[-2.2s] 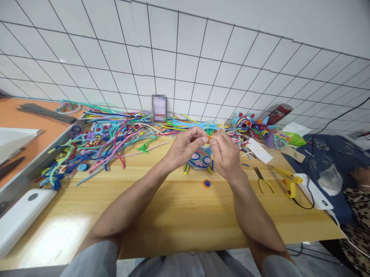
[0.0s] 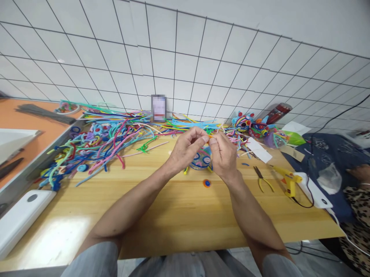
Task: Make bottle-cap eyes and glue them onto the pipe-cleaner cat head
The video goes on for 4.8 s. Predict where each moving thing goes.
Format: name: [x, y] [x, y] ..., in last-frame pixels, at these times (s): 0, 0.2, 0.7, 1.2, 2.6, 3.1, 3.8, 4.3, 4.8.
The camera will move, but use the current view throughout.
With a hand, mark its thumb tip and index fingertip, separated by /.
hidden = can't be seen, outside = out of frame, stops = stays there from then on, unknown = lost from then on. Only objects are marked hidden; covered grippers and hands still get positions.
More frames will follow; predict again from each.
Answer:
right hand: [212, 138]/[209, 147] [211, 139]/[209, 148] [212, 138]/[209, 147] [212, 139]/[207, 143] [215, 137]/[210, 137] [214, 138]/[208, 139] [213, 140]/[210, 142] stops

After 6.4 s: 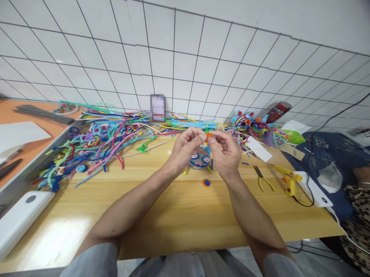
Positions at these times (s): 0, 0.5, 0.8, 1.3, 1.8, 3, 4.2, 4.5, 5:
orange pipe-cleaner coil: [207, 137] [209, 138] [207, 139] [205, 137] [206, 138] [204, 139] [204, 140] [207, 139] [217, 152]
left hand: [209, 135]/[202, 138] [212, 136]/[204, 139] [213, 138]/[203, 140] [205, 134]/[201, 138] [207, 134]/[202, 138] [205, 135]/[200, 139] [205, 135]/[201, 139] [210, 137]/[204, 141] [224, 153]/[214, 155]
right hand: [209, 138]/[207, 133] [211, 137]/[208, 134] [209, 139]/[205, 135] [207, 140]/[203, 132] [208, 140]/[206, 133] [205, 141]/[202, 135] [206, 140]/[202, 135] [209, 139]/[207, 134] [218, 153]/[215, 146]

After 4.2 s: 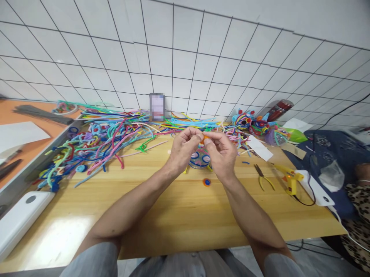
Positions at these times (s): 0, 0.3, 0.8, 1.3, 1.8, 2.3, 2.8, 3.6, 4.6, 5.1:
orange pipe-cleaner coil: [203, 139] [207, 138] [217, 151] [227, 168] [211, 180] [205, 182] [202, 182] [200, 184] [202, 185] [203, 185]
yellow hot glue gun: [292, 176] [292, 176] [292, 176] [292, 176] [292, 176] [292, 176] [292, 176] [292, 176] [304, 168] [239, 164]
left hand: [204, 134]/[201, 138] [209, 136]/[203, 140] [224, 153]/[214, 154] [234, 174]/[224, 174] [212, 183]/[207, 185] [204, 182]/[202, 185] [202, 180]/[200, 185] [200, 182]/[196, 186] [201, 185]/[198, 187] [201, 184]/[198, 188]
right hand: [205, 139]/[201, 135] [208, 138]/[206, 133] [218, 153]/[215, 145] [228, 169]/[225, 163] [215, 178]/[211, 172] [207, 178]/[202, 179] [205, 179]/[201, 179] [250, 184]/[249, 180] [297, 170]/[299, 174] [225, 172]/[235, 171]

